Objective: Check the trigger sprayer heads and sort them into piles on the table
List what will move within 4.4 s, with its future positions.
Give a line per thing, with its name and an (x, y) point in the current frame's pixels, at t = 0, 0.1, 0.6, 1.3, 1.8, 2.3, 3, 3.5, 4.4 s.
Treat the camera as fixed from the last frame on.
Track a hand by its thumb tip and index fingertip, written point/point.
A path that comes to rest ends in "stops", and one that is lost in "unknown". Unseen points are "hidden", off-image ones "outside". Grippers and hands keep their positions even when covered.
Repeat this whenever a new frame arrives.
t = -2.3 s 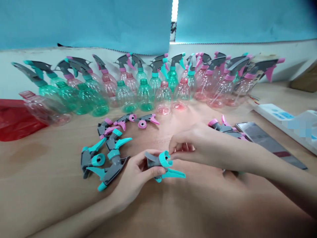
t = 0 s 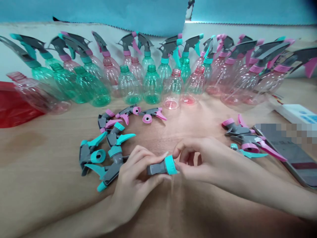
left hand: (168, 174)/(171, 158) (168, 174)/(170, 158) (161, 171)/(167, 164) (160, 168)/(162, 153) (160, 168)/(170, 151) (160, 168)/(171, 151) (160, 171)/(172, 152) stops
right hand: (175, 170)/(176, 169) (177, 169)/(176, 174) (186, 167)/(193, 181) (183, 160)/(175, 167) (179, 164)/(184, 161) (181, 161)/(177, 167) (181, 167)/(170, 162) (181, 169)/(173, 169) (179, 169)/(172, 166)

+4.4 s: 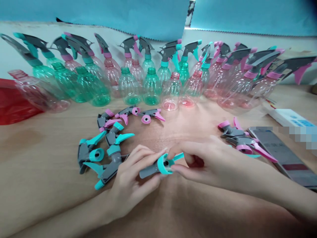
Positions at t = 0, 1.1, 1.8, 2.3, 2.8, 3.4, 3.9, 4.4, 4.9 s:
teal and gray trigger sprayer head: (158, 167) (237, 134) (232, 154) stops
pink and gray trigger sprayer head: (151, 116) (151, 116) (151, 116) (153, 117) (159, 133) (169, 163) (169, 172) (166, 166) (165, 165)
left hand: (158, 170)/(170, 152) (220, 134)/(228, 133) (203, 150)/(208, 143) (152, 126)/(151, 121) unknown
right hand: (176, 167)/(169, 165) (256, 107)/(250, 115) (228, 136)/(222, 124) (201, 147)/(207, 147) (203, 142)/(202, 139) (186, 166)/(190, 171) (185, 177)/(190, 172) (176, 171)/(189, 167) (178, 169)/(186, 167)

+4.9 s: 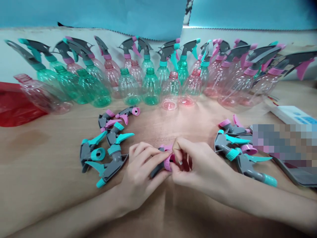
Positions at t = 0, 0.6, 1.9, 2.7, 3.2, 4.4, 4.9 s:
pink and gray trigger sprayer head: (163, 163) (164, 162) (160, 159) (158, 159) (158, 160) (222, 124) (245, 139)
left hand: (166, 164)/(171, 156) (167, 164)/(173, 154) (170, 165)/(170, 152) (168, 163)/(169, 153) (167, 163)/(170, 150) (167, 162)/(165, 140) (168, 160)/(169, 147)
right hand: (176, 167)/(184, 165) (184, 162)/(182, 175) (179, 159)/(184, 165) (171, 164)/(169, 163) (175, 163)/(171, 166) (226, 128)/(223, 123) (242, 155)/(242, 147)

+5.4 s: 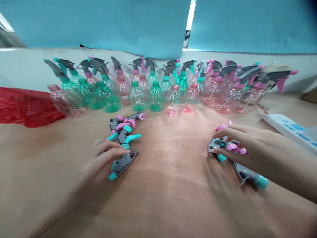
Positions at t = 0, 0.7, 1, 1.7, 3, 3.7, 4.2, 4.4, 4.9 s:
teal and gray trigger sprayer head: (123, 162) (150, 170) (152, 168) (161, 157) (159, 152) (161, 156) (160, 155) (160, 155) (160, 151)
left hand: (115, 157)/(128, 154) (153, 180)/(155, 176) (158, 181)/(157, 166) (165, 160)/(167, 150) (160, 154)/(163, 148) (165, 160)/(166, 153) (164, 158)/(164, 150) (163, 156)/(164, 151) (165, 158)/(164, 145)

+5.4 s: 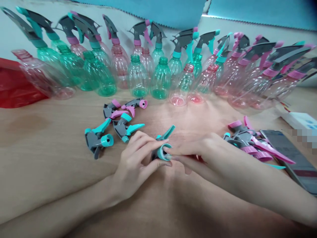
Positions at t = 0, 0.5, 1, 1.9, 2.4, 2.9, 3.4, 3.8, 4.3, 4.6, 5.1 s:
teal and gray trigger sprayer head: (162, 151) (161, 147) (165, 152) (162, 147) (158, 146) (158, 146) (159, 145) (157, 146) (158, 146) (159, 148) (162, 151)
left hand: (169, 161)/(169, 144) (164, 154)/(168, 141) (169, 159)/(171, 149) (163, 155)/(167, 146) (166, 155)/(162, 142) (159, 154)/(163, 142) (163, 154)/(164, 143) (162, 152)/(163, 141) (159, 151)/(163, 142) (163, 154)/(165, 146) (166, 158)/(167, 154)
right hand: (179, 158)/(179, 175) (179, 156)/(170, 167) (181, 149)/(173, 156) (176, 157)/(170, 157) (172, 156)/(166, 160) (171, 147)/(164, 158) (168, 151)/(163, 150) (167, 151)/(162, 147) (165, 151)/(163, 148) (166, 153)/(164, 153) (168, 153)/(165, 160)

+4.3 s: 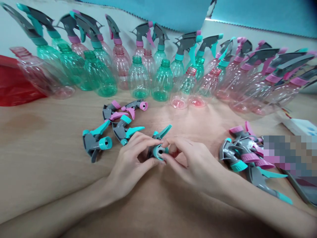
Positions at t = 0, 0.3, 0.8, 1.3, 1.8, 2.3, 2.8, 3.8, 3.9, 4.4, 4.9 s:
teal and gray trigger sprayer head: (158, 151) (159, 153) (162, 157) (161, 150) (160, 152) (160, 152) (161, 153) (163, 155) stops
left hand: (159, 156)/(163, 147) (163, 159)/(166, 152) (166, 164)/(167, 160) (166, 160)/(164, 147) (167, 161)/(166, 148) (168, 162)/(168, 149) (167, 164)/(167, 151) (164, 162)/(174, 146) (163, 161)/(174, 147) (166, 162)/(175, 146) (163, 161)/(177, 145)
right hand: (166, 157)/(163, 153) (167, 159)/(165, 158) (169, 159)/(166, 166) (181, 149)/(178, 154) (169, 162)/(169, 169) (175, 153)/(169, 156) (175, 158)/(166, 155) (175, 158)/(169, 160) (175, 158)/(171, 165) (175, 159)/(172, 164) (177, 162)/(169, 162)

